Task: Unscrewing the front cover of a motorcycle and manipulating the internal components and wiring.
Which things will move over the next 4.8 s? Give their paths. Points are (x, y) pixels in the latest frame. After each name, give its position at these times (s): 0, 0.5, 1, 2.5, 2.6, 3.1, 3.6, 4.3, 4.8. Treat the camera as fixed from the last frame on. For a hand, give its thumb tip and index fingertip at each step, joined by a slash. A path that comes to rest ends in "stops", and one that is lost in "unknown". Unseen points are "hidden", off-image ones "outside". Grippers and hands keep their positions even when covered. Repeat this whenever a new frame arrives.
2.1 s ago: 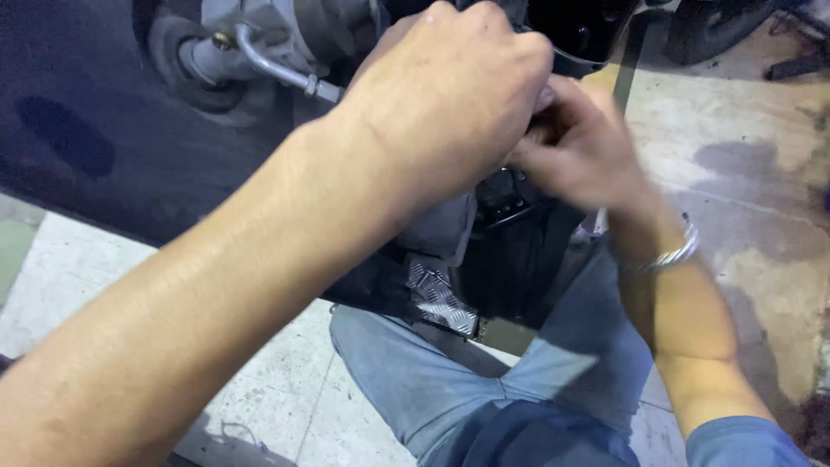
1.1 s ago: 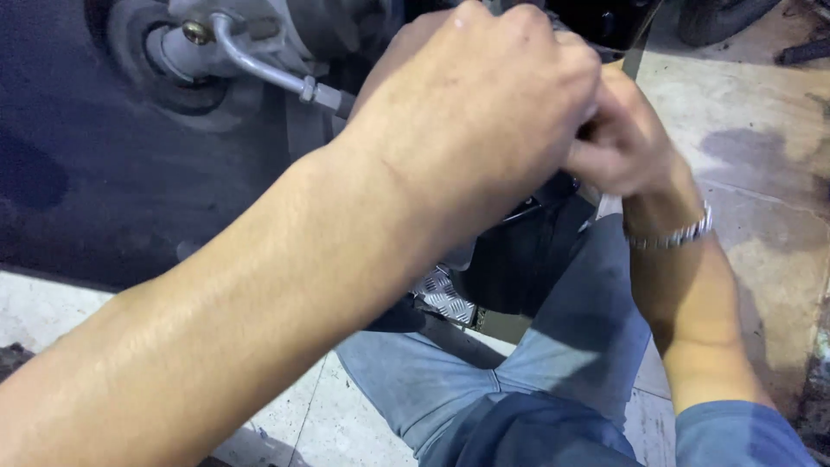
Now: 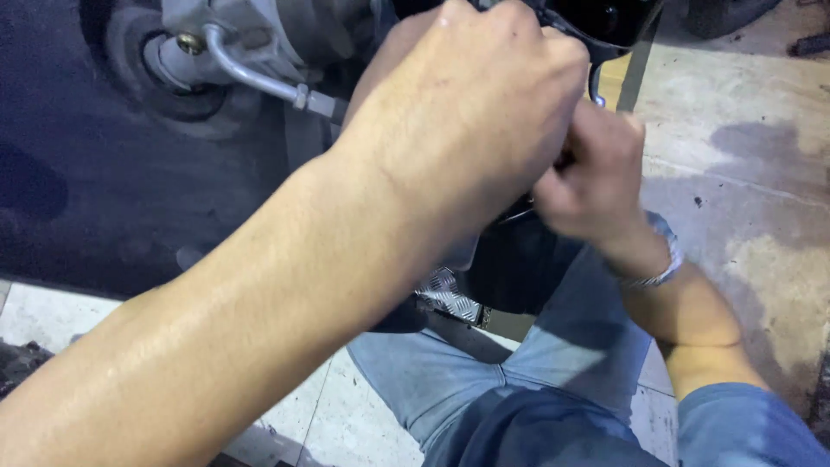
left hand: (539, 99)/(534, 109) (537, 108)/(533, 155) (540, 99)/(532, 123) (516, 100)/(518, 118) (518, 106)/(523, 116) (527, 110)/(526, 123) (511, 100)/(514, 113) (521, 95)/(534, 57) (578, 72)/(520, 71)
right hand: (533, 144)/(566, 158) (552, 140)/(576, 142) (535, 138)/(569, 129) (509, 134)/(520, 82) (510, 139)/(541, 110) (546, 135)/(553, 113) (523, 128)/(540, 129) (521, 123)/(545, 130) (539, 132)/(537, 115)

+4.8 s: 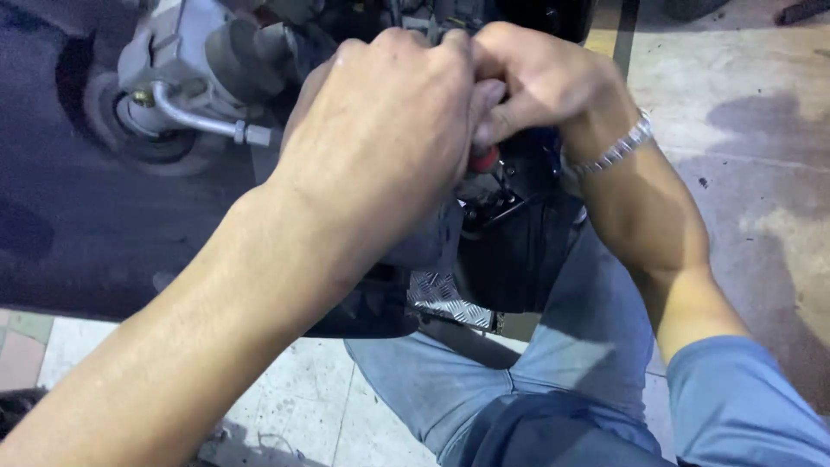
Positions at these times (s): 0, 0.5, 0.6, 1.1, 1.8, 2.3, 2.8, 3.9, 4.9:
red-handled screwdriver: (484, 158) (484, 155) (484, 154) (485, 151) hidden hidden (494, 144) hidden hidden
left hand: (494, 86)/(446, 91) (502, 119)/(474, 52) (498, 117)/(477, 37) (494, 79)/(456, 100) (472, 101)/(441, 105) (445, 90)/(450, 87) (471, 105)/(447, 116) (451, 128)/(447, 141) (486, 73)/(492, 64)
right hand: (479, 143)/(481, 126) (475, 153)/(474, 148) (467, 145)/(467, 137) (490, 137)/(458, 135) (455, 128)/(470, 119) (459, 133)/(473, 114) (475, 124)/(453, 97) (464, 142)/(485, 121) (469, 108)/(463, 80)

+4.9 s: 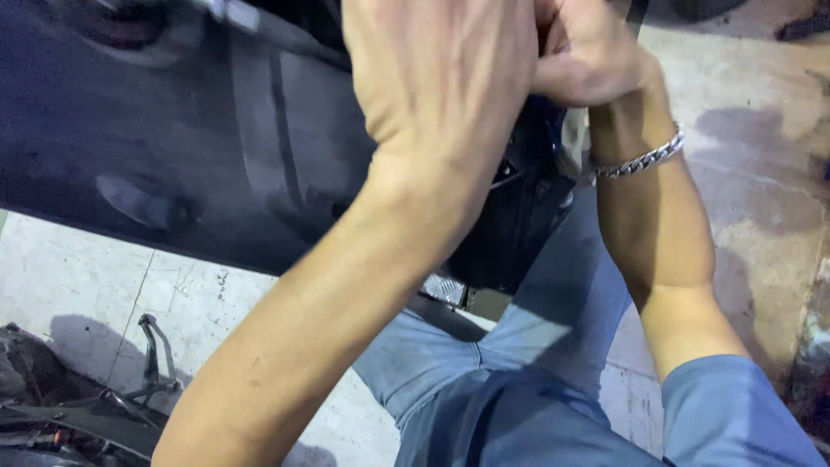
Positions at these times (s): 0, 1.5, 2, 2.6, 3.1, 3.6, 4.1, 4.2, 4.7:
red-handled screwdriver: hidden (583, 81) (615, 95) (698, 213) (701, 124) (670, 141) (764, 240) (826, 195) outside
glossy black front fender with fork: (512, 221) (502, 190) (516, 172) (555, 223) (551, 238) (553, 219) (646, 185) stops
left hand: (516, 33)/(524, 25) (594, 198)/(574, 217) (583, 222)/(559, 233) (613, 307)/(594, 294) (531, 334)/(529, 320) (452, 296)/(466, 292) (484, 359)/(472, 337) (508, 336)/(490, 316) (561, 173)/(552, 148)
right hand: (486, 76)/(484, 43) (544, 78)/(550, 82) (581, 92)/(592, 103) (674, 232)/(675, 204) (648, 153)/(659, 127) (619, 166)/(633, 154) (731, 268)/(682, 251) (829, 218)/(737, 185) outside

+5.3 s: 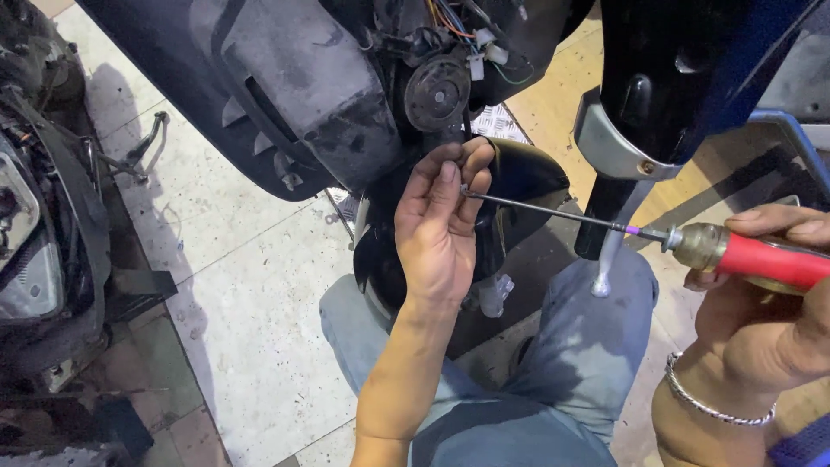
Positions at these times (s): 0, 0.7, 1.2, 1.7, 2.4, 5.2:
red-handled screwdriver: (720, 249) (716, 241) (709, 243) (625, 88) (501, 21) (477, 42)
small metal screw: (466, 192) (456, 198) (452, 203) hidden hidden hidden
left hand: (450, 171)/(457, 151) (439, 183)/(446, 160) (433, 194)/(429, 167) (482, 162)/(490, 157) (469, 177)/(480, 189) (486, 133)/(466, 159)
right hand: (826, 272)/(794, 237) (828, 260)/(789, 227) (817, 247)/(775, 224) (681, 19)/(669, 21) (457, 45)/(517, 22) outside/(491, 64)

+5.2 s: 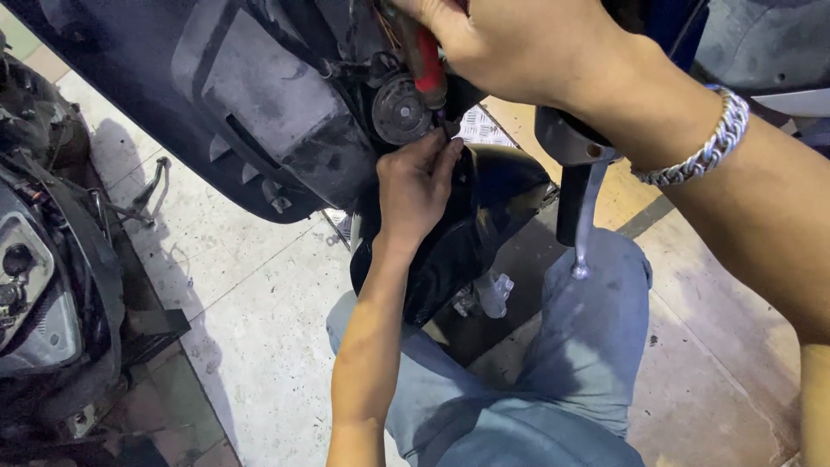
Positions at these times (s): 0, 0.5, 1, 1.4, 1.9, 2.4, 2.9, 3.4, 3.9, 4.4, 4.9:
red-handled screwdriver: (425, 65) (420, 46) (415, 29) outside (429, 14) (405, 12) (429, 45) (417, 28) (437, 39) (407, 15) (401, 27)
left hand: (456, 142)/(441, 168) (458, 139)/(448, 161) (453, 145)/(461, 135) (461, 186)/(446, 170) (480, 89)/(498, 84) (447, 69)/(476, 76) (432, 114)/(435, 103) (461, 123)/(455, 116) (464, 133)/(459, 127) (480, 131)/(474, 124) (464, 130)/(462, 133)

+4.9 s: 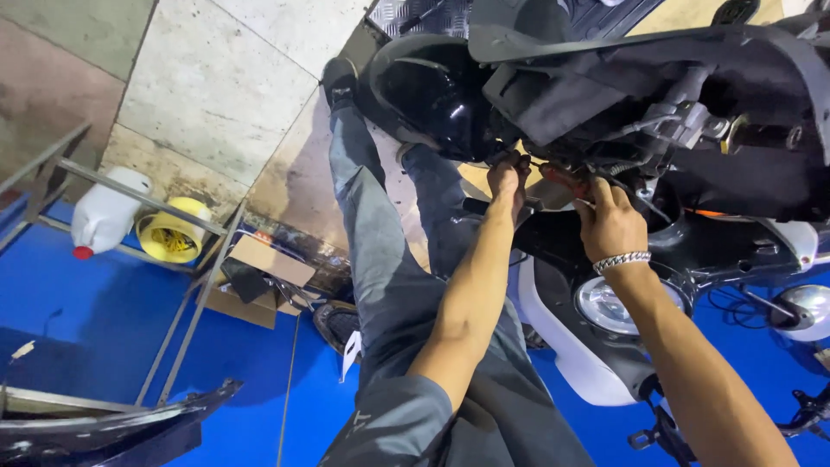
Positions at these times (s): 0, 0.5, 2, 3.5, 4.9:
right hand: (576, 205)/(595, 184) (573, 187)/(598, 196) (574, 186)/(594, 177) (570, 202)/(581, 177) (566, 172)/(584, 188)

